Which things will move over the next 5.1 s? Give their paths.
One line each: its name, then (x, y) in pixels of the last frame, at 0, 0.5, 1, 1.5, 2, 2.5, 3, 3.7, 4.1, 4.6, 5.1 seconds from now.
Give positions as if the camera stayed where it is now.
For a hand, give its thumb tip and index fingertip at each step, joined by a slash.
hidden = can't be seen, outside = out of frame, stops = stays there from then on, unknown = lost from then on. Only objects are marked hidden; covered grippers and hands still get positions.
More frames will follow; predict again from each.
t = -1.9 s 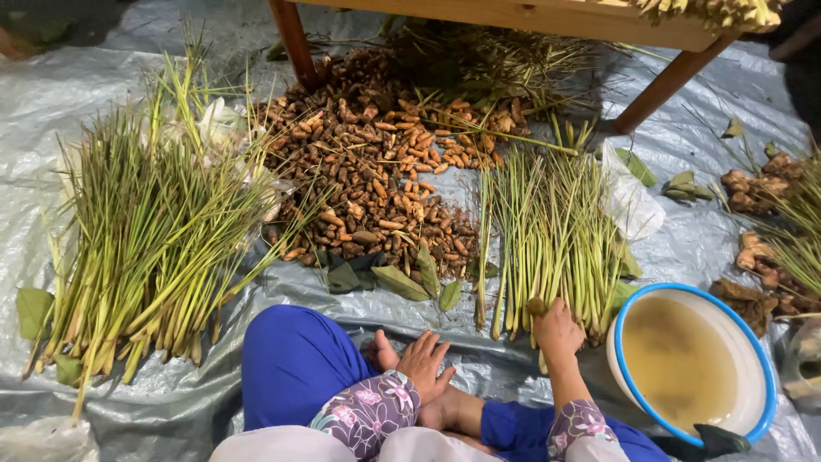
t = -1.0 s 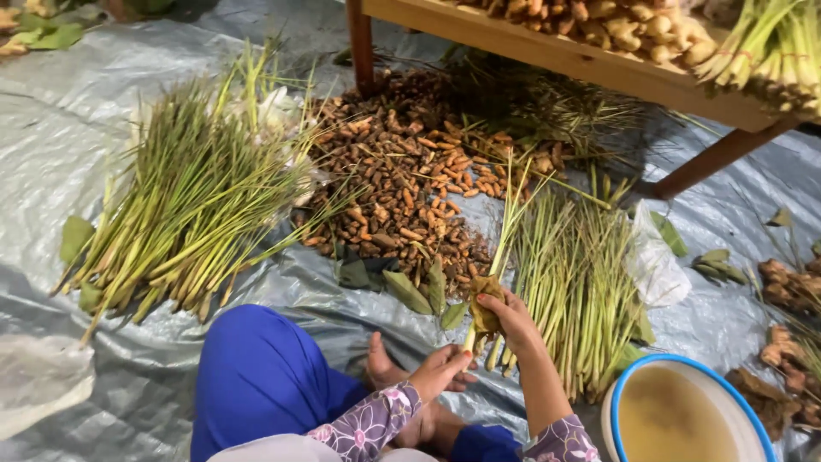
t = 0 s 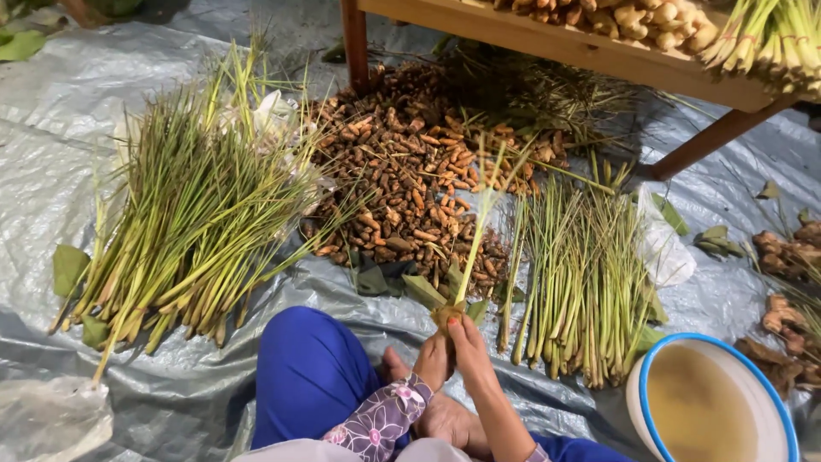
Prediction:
lemongrass stalk: (472, 257) (474, 268) (479, 273) (483, 279) (479, 278) (485, 286) (479, 291) (480, 302) (478, 305) (477, 313) (473, 323)
brown cleaning rag: (446, 317) (448, 314) (456, 314) (461, 318) (458, 318) (464, 320) (462, 318) (472, 312) (470, 313) (473, 310) (481, 307)
left hand: (442, 330)/(455, 344) (446, 335)/(446, 327) (450, 344)/(453, 372) (455, 350)/(463, 357) (457, 353)/(463, 366) (461, 356)/(464, 369) (454, 359)/(460, 366) (451, 377)/(457, 384) (452, 364)/(459, 365) (448, 368)/(457, 370) (441, 380)/(451, 382)
right hand: (449, 322)/(439, 322) (457, 312)/(443, 319) (464, 309)/(452, 318) (469, 310)/(458, 316) (467, 311)/(456, 313) (474, 311)/(462, 313) (470, 311)/(461, 313) (482, 305)/(472, 305) (480, 306)/(469, 307) (483, 302)/(472, 303) (489, 300)/(481, 298)

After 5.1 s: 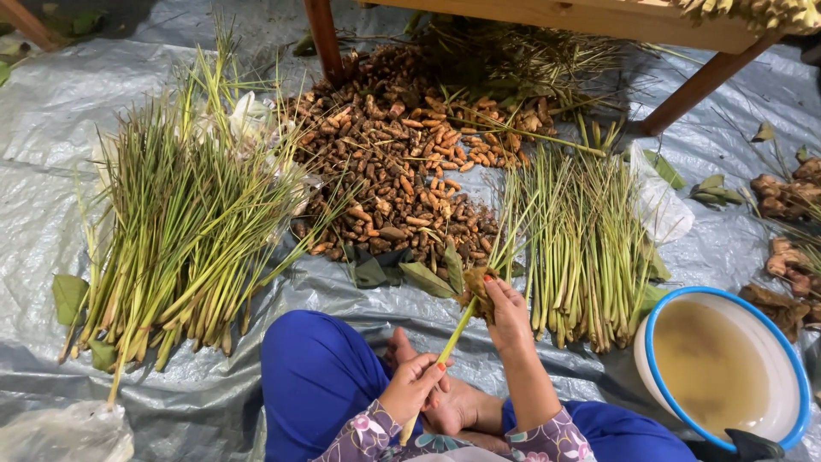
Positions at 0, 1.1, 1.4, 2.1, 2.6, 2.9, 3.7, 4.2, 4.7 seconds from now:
brown cleaning rag: (478, 289) (480, 282) (483, 281) (489, 278) (494, 276) (499, 271) (509, 266) (513, 263) (516, 260)
left hand: (443, 363)/(453, 364) (428, 381)/(439, 382) (426, 385)/(437, 387) (421, 392)/(432, 395) (420, 397)/(430, 400) (417, 396)/(425, 401) (410, 399)/(419, 405) (408, 399)/(418, 405) (403, 391)/(415, 402)
right hand: (487, 281)/(478, 280) (489, 275)/(483, 274) (492, 272)/(486, 270) (499, 271)/(494, 271) (503, 267)/(499, 267) (507, 263)/(504, 264) (519, 259)/(515, 255) (526, 255)/(523, 253) (530, 252)/(530, 249)

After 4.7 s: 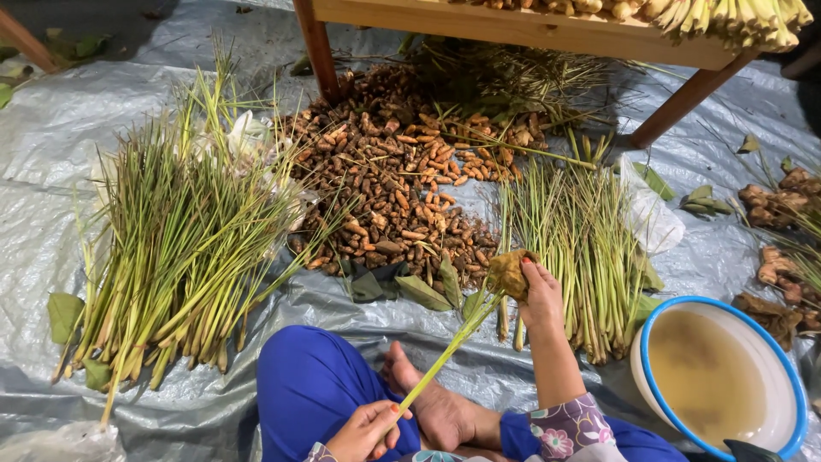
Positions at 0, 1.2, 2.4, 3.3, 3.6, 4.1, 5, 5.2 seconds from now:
lemongrass stalk: (467, 329) (474, 271) (491, 284) (495, 296) (494, 305) (490, 312) (485, 317) (483, 319)
brown cleaning rag: (509, 273) (482, 305) (478, 299) (483, 298) (488, 296) (488, 292) (484, 297) (484, 297)
left hand: (399, 407)/(411, 418) (466, 320)/(461, 319) (478, 333)/(480, 328) (476, 352)/(479, 349) (473, 363)/(476, 359) (469, 369)/(471, 365) (470, 354)/(477, 351) (468, 358)/(475, 354)
right hand: (522, 265)/(522, 262) (496, 295)/(495, 286) (483, 305)/(498, 300) (488, 303)/(485, 299) (494, 298)/(492, 296) stops

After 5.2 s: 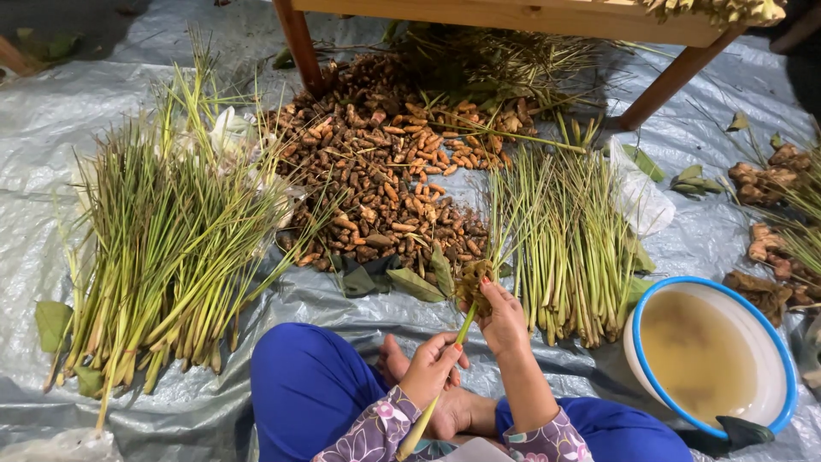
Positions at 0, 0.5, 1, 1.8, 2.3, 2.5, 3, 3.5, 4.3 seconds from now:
brown cleaning rag: (473, 285) (473, 284) (476, 283) (483, 274) (491, 269) (493, 267) (498, 266) (503, 262) (510, 255)
left hand: (459, 346)/(466, 342) (455, 351)/(461, 350) (451, 357)/(456, 355) (446, 366)/(453, 364) (440, 372)/(447, 371) (439, 374)/(446, 373) (438, 380)/(442, 378) (435, 383)/(440, 382) (431, 384)/(436, 383)
right hand: (483, 284)/(480, 285) (482, 283)/(479, 285) (486, 282)/(480, 282) (495, 275)/(491, 274) (504, 270)/(500, 268) (503, 268)/(499, 266) (507, 267)/(504, 264) (512, 263)/(510, 261) (520, 257)/(516, 255)

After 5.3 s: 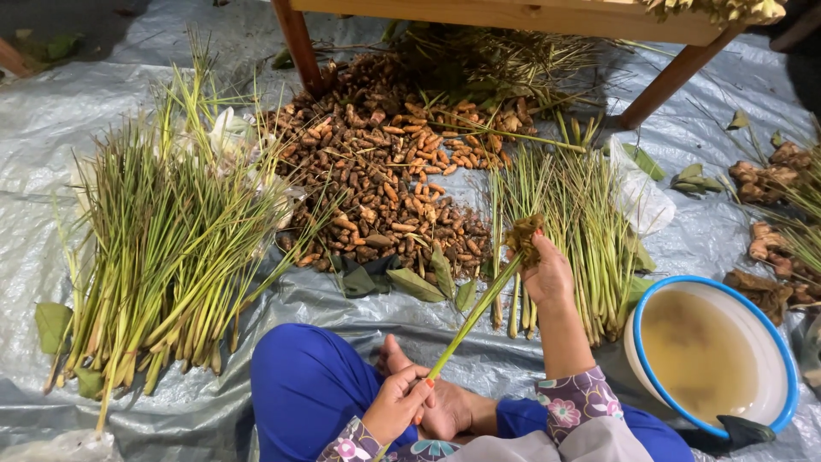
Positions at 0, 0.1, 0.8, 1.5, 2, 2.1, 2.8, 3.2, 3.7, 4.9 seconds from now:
lemongrass stalk: (486, 300) (486, 300) (434, 220) (467, 219) (511, 224) (500, 209) (516, 220) (522, 229) (528, 228) (514, 236)
brown cleaning rag: (525, 239) (532, 235) (476, 317) (484, 313) (503, 300) (496, 303) (494, 309) (506, 299) (518, 292) (517, 295)
left hand: (432, 383)/(436, 382) (432, 382)/(437, 382) (445, 246)/(448, 244) (465, 256)/(473, 246) (488, 338)/(490, 336) (484, 333)/(489, 331) (478, 351)/(477, 347) (488, 369)/(487, 366) (480, 349)/(483, 345) (478, 348)/(474, 344)
right hand: (535, 238)/(532, 234) (542, 236)/(537, 231) (478, 324)/(468, 314) (481, 314)/(475, 315) (494, 305)/(495, 307) (489, 311)/(485, 312) (485, 315)/(483, 313) (502, 302)/(498, 302) (529, 296)/(513, 307) (528, 291)/(511, 299)

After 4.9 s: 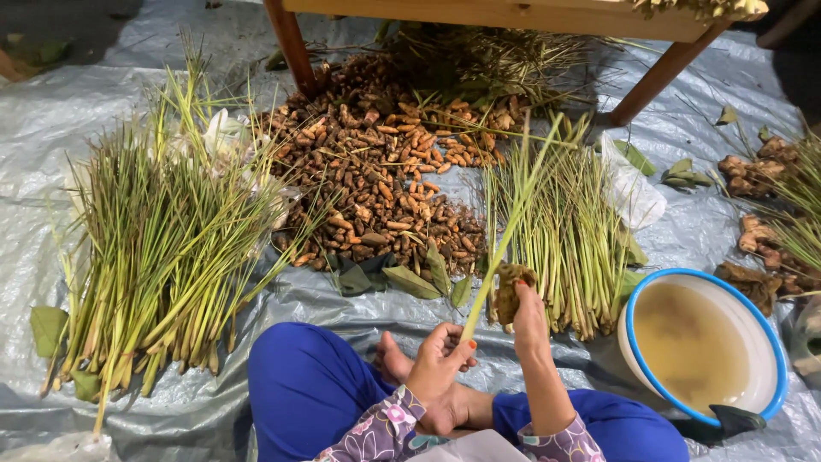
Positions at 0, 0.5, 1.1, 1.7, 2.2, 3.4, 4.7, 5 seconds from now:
lemongrass stalk: (508, 231) (488, 232) (490, 230) (504, 233) (509, 243) (493, 264) stops
brown cleaning rag: (512, 290) (499, 310) (466, 307) (465, 312) (474, 303) (475, 297) stops
right hand: (522, 285)/(505, 293) (492, 302)/(505, 304) (481, 314)/(463, 316) (470, 313)/(465, 317) (481, 299)/(476, 305) (487, 292)/(479, 300) (481, 294)/(477, 290) (485, 293)/(479, 291)

